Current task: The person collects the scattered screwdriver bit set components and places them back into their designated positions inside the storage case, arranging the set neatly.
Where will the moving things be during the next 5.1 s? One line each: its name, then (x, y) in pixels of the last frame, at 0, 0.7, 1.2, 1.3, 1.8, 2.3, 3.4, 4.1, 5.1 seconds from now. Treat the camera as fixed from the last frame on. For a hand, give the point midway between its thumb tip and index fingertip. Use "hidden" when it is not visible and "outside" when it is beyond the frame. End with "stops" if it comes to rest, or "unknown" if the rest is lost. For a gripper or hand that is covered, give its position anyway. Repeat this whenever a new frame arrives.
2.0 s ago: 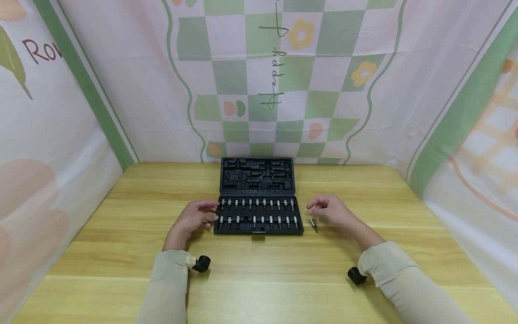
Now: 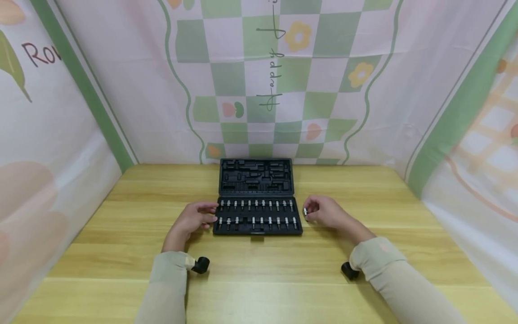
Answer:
small silver screwdriver bit socket: (305, 212) (303, 203) (292, 200) (290, 201) (279, 203) (268, 205) (248, 214) (246, 217) (245, 221)
right hand: (317, 214) (313, 203) (303, 201) (301, 201) (290, 202) (279, 205) (258, 214) (256, 215) (254, 215)

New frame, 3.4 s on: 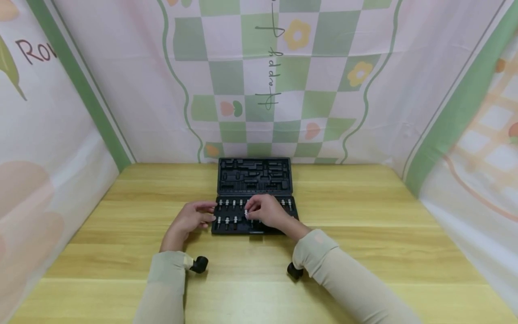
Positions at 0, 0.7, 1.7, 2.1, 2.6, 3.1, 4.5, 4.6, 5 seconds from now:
right hand: (256, 213) (255, 215) (252, 215) (252, 215) (252, 215) (252, 215) (271, 200) (276, 197) (294, 188)

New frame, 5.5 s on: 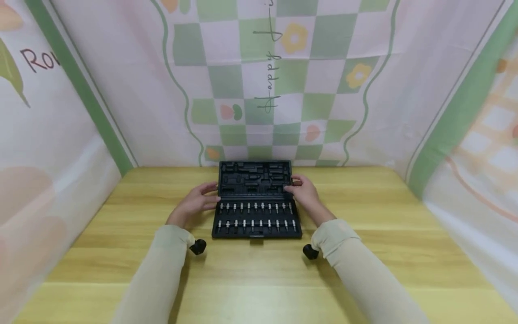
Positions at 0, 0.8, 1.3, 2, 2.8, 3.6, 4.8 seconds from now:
black plastic storage case with hinged lid: (256, 199) (256, 199) (256, 199) (257, 203) (257, 210) (257, 215) (256, 215)
left hand: (228, 190) (228, 173) (227, 168) (231, 173) (240, 188) (253, 214) (264, 231)
right hand: (298, 181) (302, 169) (305, 164) (303, 170) (292, 187) (285, 210) (273, 230)

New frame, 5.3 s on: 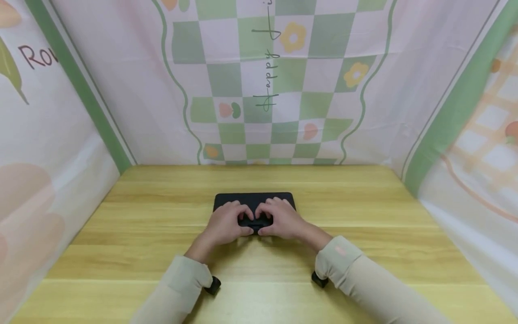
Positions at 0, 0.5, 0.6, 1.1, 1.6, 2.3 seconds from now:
right hand: (267, 226) (266, 225) (266, 225) (266, 225) (266, 225) (278, 218)

